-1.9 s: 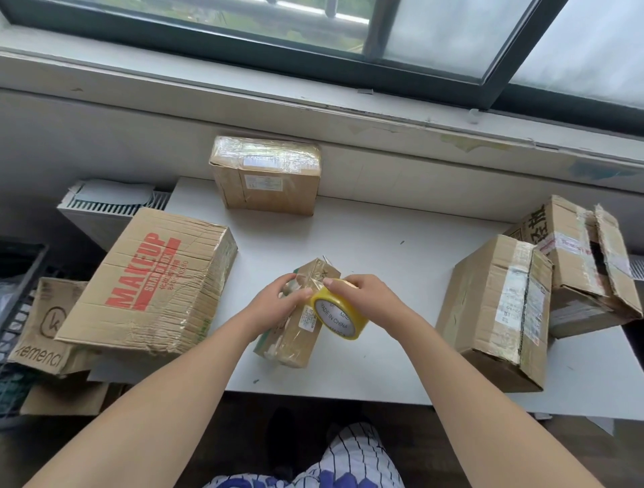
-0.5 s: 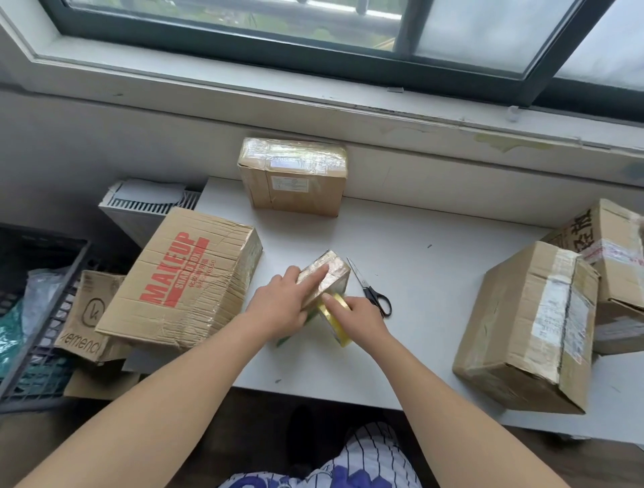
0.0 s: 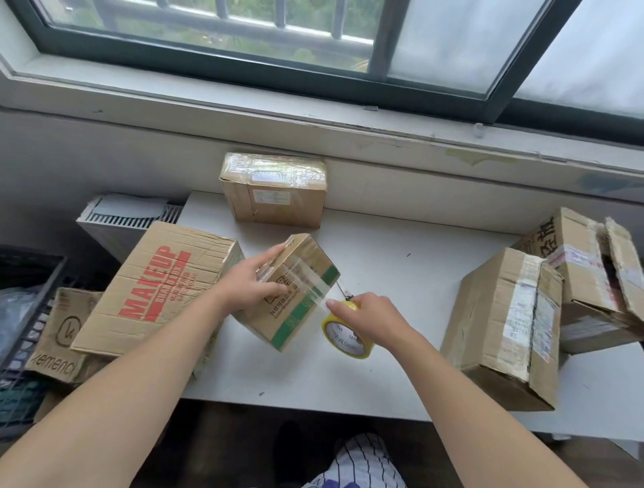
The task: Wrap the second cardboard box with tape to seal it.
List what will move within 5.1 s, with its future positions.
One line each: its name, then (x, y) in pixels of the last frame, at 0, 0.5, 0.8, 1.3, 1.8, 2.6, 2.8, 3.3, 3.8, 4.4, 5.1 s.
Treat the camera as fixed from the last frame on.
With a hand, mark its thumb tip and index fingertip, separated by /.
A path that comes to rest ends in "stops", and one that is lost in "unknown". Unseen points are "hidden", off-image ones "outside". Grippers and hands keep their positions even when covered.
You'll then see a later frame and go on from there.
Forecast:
small cardboard box with green stripe: (287, 292) (301, 289) (304, 296) (310, 299) (316, 299) (330, 293) (324, 276) (319, 272) (320, 272) (314, 287) (296, 247)
yellowish roll of packing tape: (347, 332) (347, 328) (356, 336) (364, 343) (378, 337) (408, 329) (400, 312) (399, 315) (366, 305) (358, 301) (376, 297)
left hand: (285, 286)/(285, 243) (294, 280)/(295, 252) (293, 271)/(298, 259) (315, 273)/(305, 263) (323, 268)/(322, 263) (328, 253)/(329, 244) (312, 237)/(322, 238) (298, 235)/(323, 251) (326, 252)/(332, 246) (324, 261)/(336, 278) (281, 228)/(308, 232)
right hand: (330, 299)/(351, 324) (332, 291)/(335, 304) (332, 295)/(337, 314) (338, 293)/(343, 314) (349, 284)/(358, 308) (371, 290)/(408, 314) (382, 273)/(403, 301) (367, 280)/(399, 300) (333, 266)/(355, 290) (339, 268)/(351, 294) (351, 272)/(386, 292)

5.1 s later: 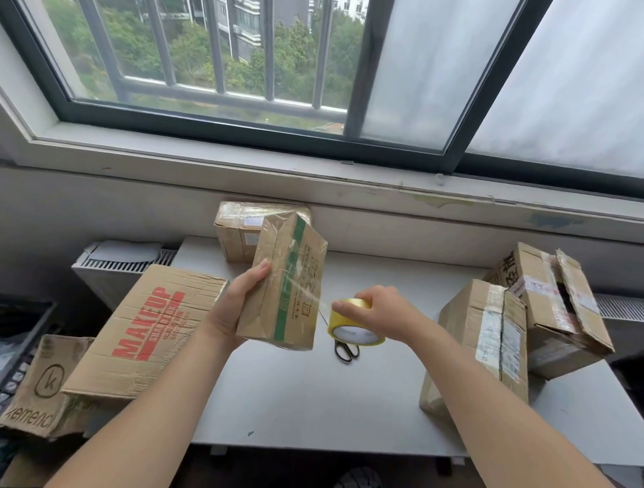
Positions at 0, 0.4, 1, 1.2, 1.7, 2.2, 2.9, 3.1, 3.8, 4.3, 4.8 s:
small cardboard box with green stripe: (284, 282) (289, 285) (307, 303) (319, 300) (300, 298) (290, 287) (299, 301) (289, 299) (283, 281) (289, 282) (293, 294)
yellowish roll of packing tape: (356, 325) (350, 326) (363, 354) (366, 354) (360, 324) (339, 328) (336, 318) (327, 313) (353, 331) (348, 321) (343, 317)
left hand: (270, 265)/(294, 268) (258, 263)/(290, 266) (282, 277)/(304, 285) (297, 278)/(301, 287) (278, 287)/(291, 306) (253, 279)/(280, 290) (299, 295)/(314, 314) (283, 290)/(304, 301) (268, 283)/(298, 283) (257, 284)/(292, 286) (277, 306)/(278, 298)
right hand: (333, 303)/(365, 321) (324, 300)/(338, 315) (333, 320)/(330, 320) (336, 317)/(337, 323) (333, 295)/(357, 314) (320, 303)/(352, 318) (311, 291)/(335, 309) (318, 284)/(345, 305) (326, 307)/(362, 322) (325, 300)/(349, 320) (322, 299)/(348, 315)

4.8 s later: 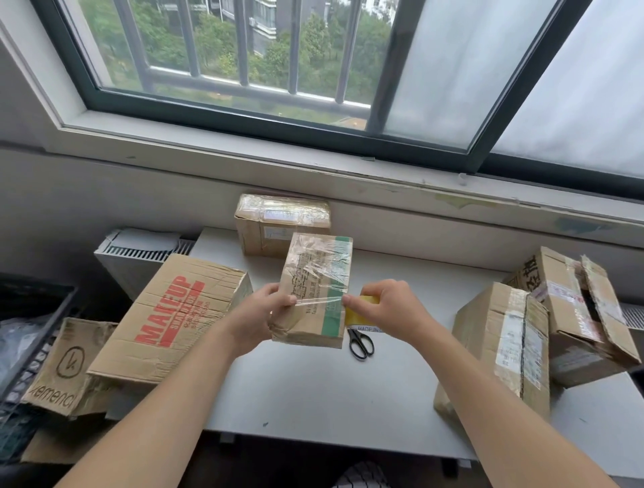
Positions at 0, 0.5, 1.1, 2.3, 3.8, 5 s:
small cardboard box with green stripe: (314, 289) (313, 284) (318, 279) (321, 278) (338, 286) (334, 283)
yellowish roll of packing tape: (364, 314) (362, 310) (380, 307) (407, 325) (391, 335) (398, 336)
left hand: (299, 300)/(298, 293) (320, 295)/(296, 287) (295, 261)/(295, 278) (319, 284)/(297, 280) (315, 280)/(338, 297) (333, 308)/(330, 289)
right hand: (344, 295)/(369, 313) (344, 295)/(367, 312) (358, 281)/(390, 302) (371, 304)/(409, 317) (364, 305)/(378, 325) (369, 316)/(407, 326)

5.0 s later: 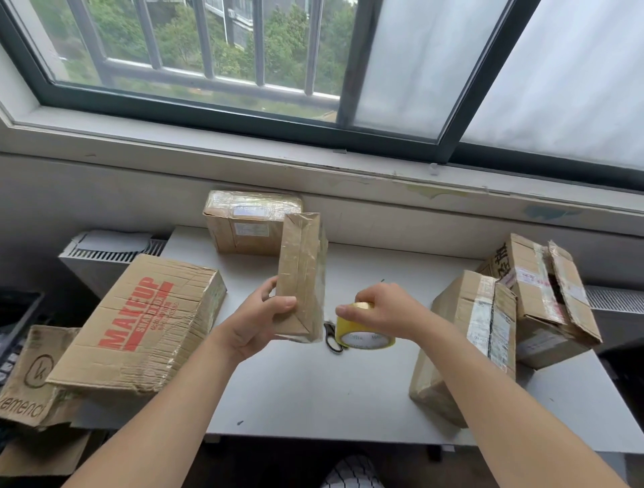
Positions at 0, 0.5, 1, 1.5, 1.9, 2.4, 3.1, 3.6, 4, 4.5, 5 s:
small cardboard box with green stripe: (301, 278) (283, 268) (295, 269) (290, 279) (284, 291) (279, 273) (300, 302) (293, 304) (294, 292) (299, 287) (302, 288)
yellowish roll of packing tape: (364, 328) (352, 320) (351, 321) (348, 320) (342, 324) (340, 319) (322, 354) (295, 345) (283, 333) (284, 340) (287, 341)
left hand: (298, 303)/(299, 283) (276, 287)/(304, 278) (263, 265)/(291, 272) (292, 286)/(290, 291) (282, 297)/(290, 304) (268, 282)/(286, 283) (283, 318)/(301, 328) (269, 305)/(270, 307) (271, 307)/(270, 289) (272, 303)/(271, 284) (275, 326)/(242, 327)
right hand: (336, 309)/(374, 317) (322, 301)/(359, 313) (311, 296)/(324, 303) (309, 296)/(336, 309) (315, 306)/(343, 314) (309, 309)/(342, 315) (293, 329)/(302, 334) (289, 333)/(294, 342) (276, 322)/(285, 336) (283, 335)/(295, 343) (289, 332)/(286, 337)

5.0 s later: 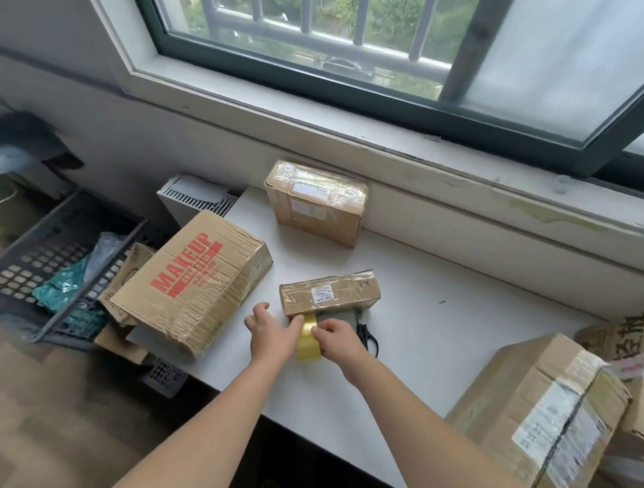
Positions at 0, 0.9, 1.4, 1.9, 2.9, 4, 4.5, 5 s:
small cardboard box with green stripe: (330, 297) (330, 297) (335, 295) (343, 313) (335, 300) (337, 301) (338, 301) (345, 296)
yellowish roll of packing tape: (307, 337) (302, 325) (295, 317) (296, 319) (295, 325) (293, 331) (293, 339) (297, 346)
black-handled scissors: (364, 334) (360, 333) (377, 345) (368, 357) (356, 325) (355, 319) stops
left hand: (300, 318)/(270, 306) (297, 297)/(294, 316) (294, 289)/(291, 290) (299, 290)/(300, 288) (292, 293)/(297, 294) (303, 301)/(304, 308) (304, 312)/(302, 318) (306, 316)/(309, 320)
right hand: (311, 330)/(308, 332) (366, 341)/(375, 341) (380, 356)/(392, 356) (368, 366)/(390, 370) (346, 329)/(376, 338) (348, 323)/(368, 327) (357, 316)/(370, 320) (349, 324)/(374, 321)

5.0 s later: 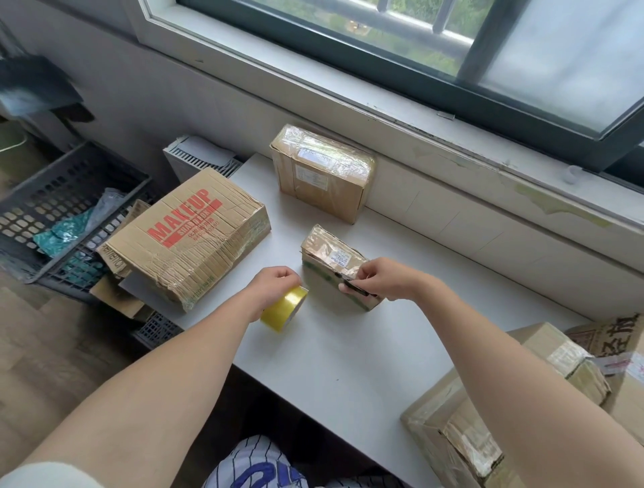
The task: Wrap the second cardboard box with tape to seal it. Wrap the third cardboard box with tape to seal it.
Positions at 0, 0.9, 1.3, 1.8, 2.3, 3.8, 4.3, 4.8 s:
small cardboard box with green stripe: (338, 265) (335, 256) (342, 259) (343, 252) (343, 252) (436, 255) (461, 261) (444, 257)
yellowish roll of packing tape: (285, 308) (273, 317) (278, 310) (306, 308) (310, 310) (297, 284) (360, 269) (336, 257)
black-handled scissors: (348, 283) (339, 278) (359, 294) (386, 301) (408, 300) (397, 288) stops
left hand: (297, 281)/(300, 285) (292, 289)/(293, 293) (296, 283)/(297, 288) (325, 285)/(328, 291) (331, 287)/(333, 292) (319, 260)/(320, 265) (375, 244)/(378, 248) (354, 244)/(362, 239)
right hand: (338, 289)/(364, 289) (343, 300)/(362, 271) (370, 305)/(382, 292) (392, 318)/(408, 301) (420, 315)/(425, 318) (408, 241)/(417, 215) (440, 253)/(436, 240) (357, 238)/(367, 240)

